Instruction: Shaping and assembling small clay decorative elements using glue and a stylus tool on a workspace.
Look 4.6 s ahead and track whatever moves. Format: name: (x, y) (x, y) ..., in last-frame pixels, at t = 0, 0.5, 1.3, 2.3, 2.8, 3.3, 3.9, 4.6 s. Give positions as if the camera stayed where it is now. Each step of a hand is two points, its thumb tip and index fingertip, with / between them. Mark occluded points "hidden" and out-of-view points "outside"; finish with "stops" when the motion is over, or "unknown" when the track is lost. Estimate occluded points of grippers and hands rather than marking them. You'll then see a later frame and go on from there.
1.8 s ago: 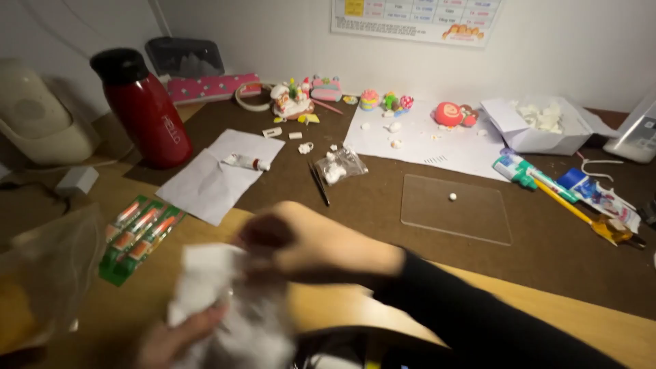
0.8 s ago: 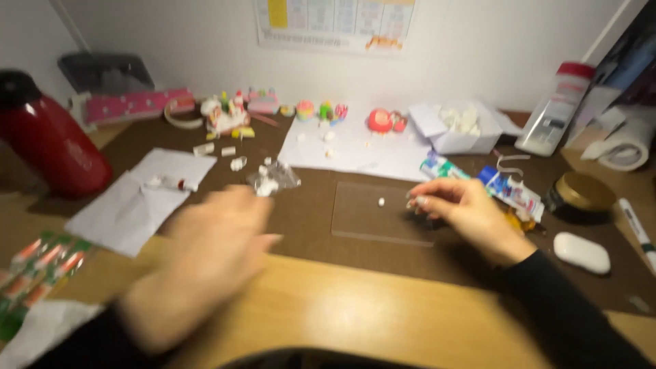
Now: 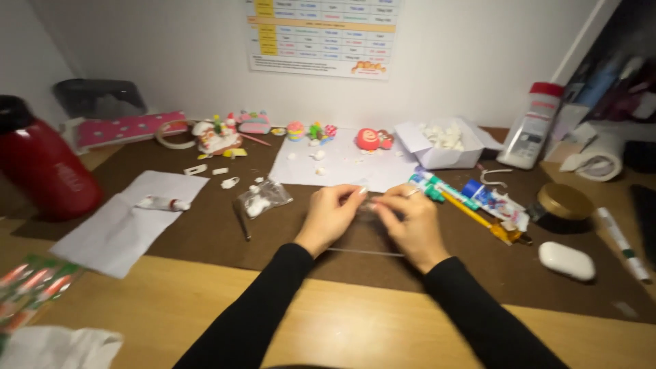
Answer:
small green and white glue bottle: (424, 187) (424, 187) (424, 187) (419, 179) (400, 180) (396, 186) (389, 192) (390, 193)
small round white clay piece: (365, 194) (367, 202) hidden (375, 208) (373, 206) (370, 209) stops
left hand: (364, 192)/(363, 192) (368, 194)/(372, 194) (375, 197)/(376, 208) (378, 211)/(380, 199) (375, 211)/(379, 202) (376, 215)/(375, 209) (372, 216)/(373, 213) (374, 218)/(375, 208)
right hand: (370, 209)/(369, 206) (371, 204)/(367, 193) (369, 209)/(364, 202) (425, 194)/(425, 171) (390, 195)/(391, 174) (389, 194)/(394, 179) (382, 202)/(387, 186) (381, 204)/(389, 190)

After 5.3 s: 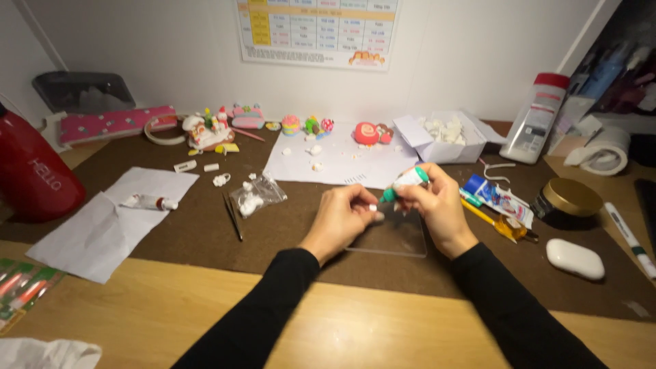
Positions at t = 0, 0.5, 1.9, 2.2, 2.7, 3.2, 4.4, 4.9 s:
small green and white glue bottle: (406, 183) (409, 179) (395, 186) (394, 181) (394, 184) (395, 182) (404, 180) (424, 173)
small round white clay piece: (372, 208) (371, 201) (372, 196) (370, 187) (369, 187) (370, 188) (370, 197) (396, 303)
left hand: (373, 216)/(373, 204) (376, 209)/(377, 194) (366, 198)/(371, 188) (367, 181)/(371, 186) (365, 178)/(371, 189) (368, 179)/(372, 191) (369, 181)/(374, 191) (371, 185)/(374, 185)
right hand: (394, 187)/(401, 177) (403, 182)/(406, 172) (386, 192)/(395, 177) (385, 188)/(397, 171) (386, 187)/(399, 170) (387, 186)/(398, 171) (393, 184)/(403, 172) (412, 174)/(423, 167)

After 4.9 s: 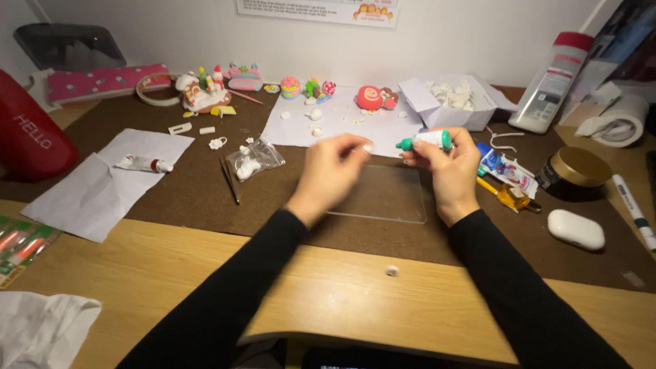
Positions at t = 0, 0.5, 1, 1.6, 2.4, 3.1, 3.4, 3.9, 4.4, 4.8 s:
small green and white glue bottle: (426, 140) (437, 137) (454, 132) (440, 162) (442, 165) (442, 165) (442, 165) hidden hidden hidden
yellow sculpting stylus with white tips: (486, 186) (486, 186) (486, 186) (486, 186) (486, 186) (467, 169) (488, 118) (436, 146) (412, 158) (409, 161)
small round white clay piece: (392, 271) (392, 271) (417, 220) (365, 162) (363, 161) (363, 163) (366, 165) stops
left hand: (371, 152)/(374, 152) (409, 255)/(410, 229) (410, 225)/(416, 216) (370, 171)/(369, 153) (363, 160)/(363, 151) (366, 172)/(366, 154) (370, 171)/(371, 160) stops
right hand: (414, 141)/(426, 134) (426, 136)/(439, 131) (443, 132)/(457, 127) (431, 169)/(443, 150) (467, 158)/(465, 152) (478, 179)/(477, 185) (477, 144)/(484, 146) (424, 149)/(430, 148) (403, 160)/(410, 160) (402, 161)/(407, 163)

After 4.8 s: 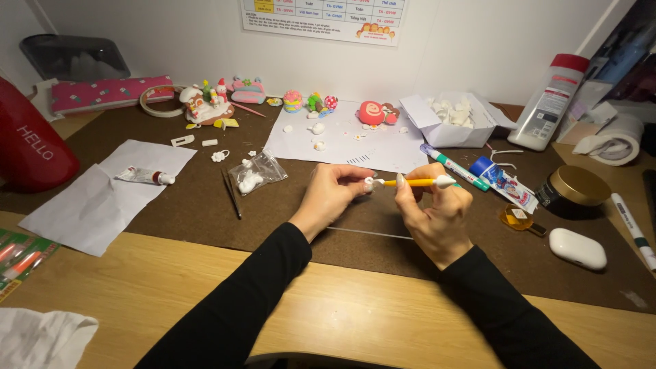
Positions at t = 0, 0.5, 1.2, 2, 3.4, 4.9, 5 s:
left hand: (372, 189)/(373, 174) (372, 191)/(374, 174) (373, 195)/(375, 176) (375, 197)/(378, 183) stops

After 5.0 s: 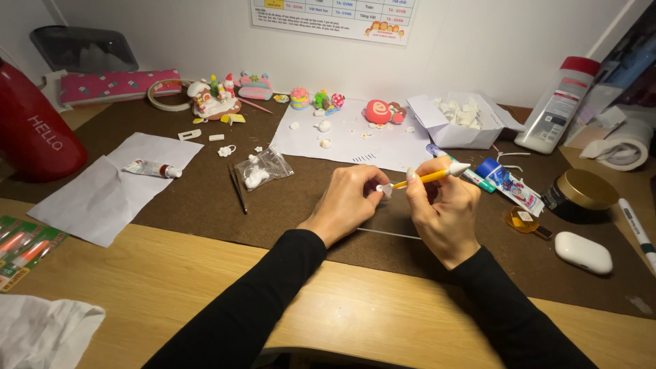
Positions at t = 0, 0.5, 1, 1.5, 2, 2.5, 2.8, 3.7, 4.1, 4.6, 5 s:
yellow sculpting stylus with white tips: (426, 178) (428, 177) (441, 169) (452, 165) (428, 152) (403, 185) (406, 184) (406, 181) (412, 182) (440, 181) (472, 207)
small round white clay piece: (379, 188) (381, 188) (383, 181) (384, 179) (370, 169) (368, 173) (371, 172) (380, 163) (374, 164) (377, 170) (382, 178)
left hand: (380, 194)/(388, 184) (380, 195)/(388, 186) (383, 193)/(388, 177) (388, 188)/(389, 171) (376, 179)/(376, 158) (370, 180)/(375, 164) (376, 183)/(380, 164) (380, 170)/(384, 154) (378, 171)/(378, 161) (380, 180)/(376, 170) (379, 181)/(379, 178)
right hand: (417, 171)/(417, 175) (418, 170)/(417, 176) (428, 161)/(427, 168) (439, 155)/(437, 160) (432, 159)/(429, 167) (406, 190)/(400, 184) (409, 189)/(401, 183) (409, 185)/(396, 183) (413, 188)/(403, 186) (439, 189)/(439, 179) (388, 188)/(385, 181)

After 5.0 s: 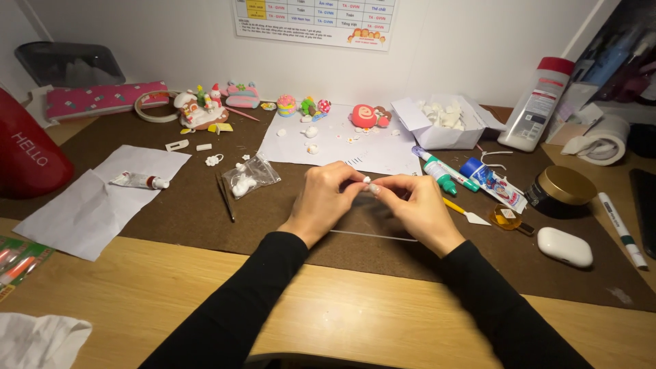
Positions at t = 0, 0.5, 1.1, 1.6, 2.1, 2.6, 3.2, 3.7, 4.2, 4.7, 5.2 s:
yellow sculpting stylus with white tips: (452, 205) (452, 205) (452, 205) (452, 205) (452, 205) (452, 205) (452, 205) (452, 205) (423, 188) (389, 189) (392, 193)
small round white clay piece: (367, 180) (374, 180) (370, 181) (369, 180) (359, 175) (370, 183) (373, 183) (373, 183) (366, 181) (357, 171) (360, 179)
left hand: (364, 183)/(363, 180) (370, 183)/(372, 177) (369, 172)/(373, 181) (367, 172)/(372, 182) (356, 162)/(364, 177) (369, 173)/(372, 188) (375, 193)/(379, 186) (371, 182)/(378, 188) (365, 171)/(370, 188) (353, 165)/(360, 175) (361, 174)/(364, 180)
right hand: (373, 190)/(370, 183) (382, 187)/(376, 183) (379, 188)/(373, 186) (384, 188)/(378, 186) (387, 194)/(378, 186) (369, 188)/(369, 174) (375, 182)/(370, 172) (377, 190)/(373, 173) (434, 188)/(431, 175) (397, 194)/(389, 184) (394, 203)/(387, 198)

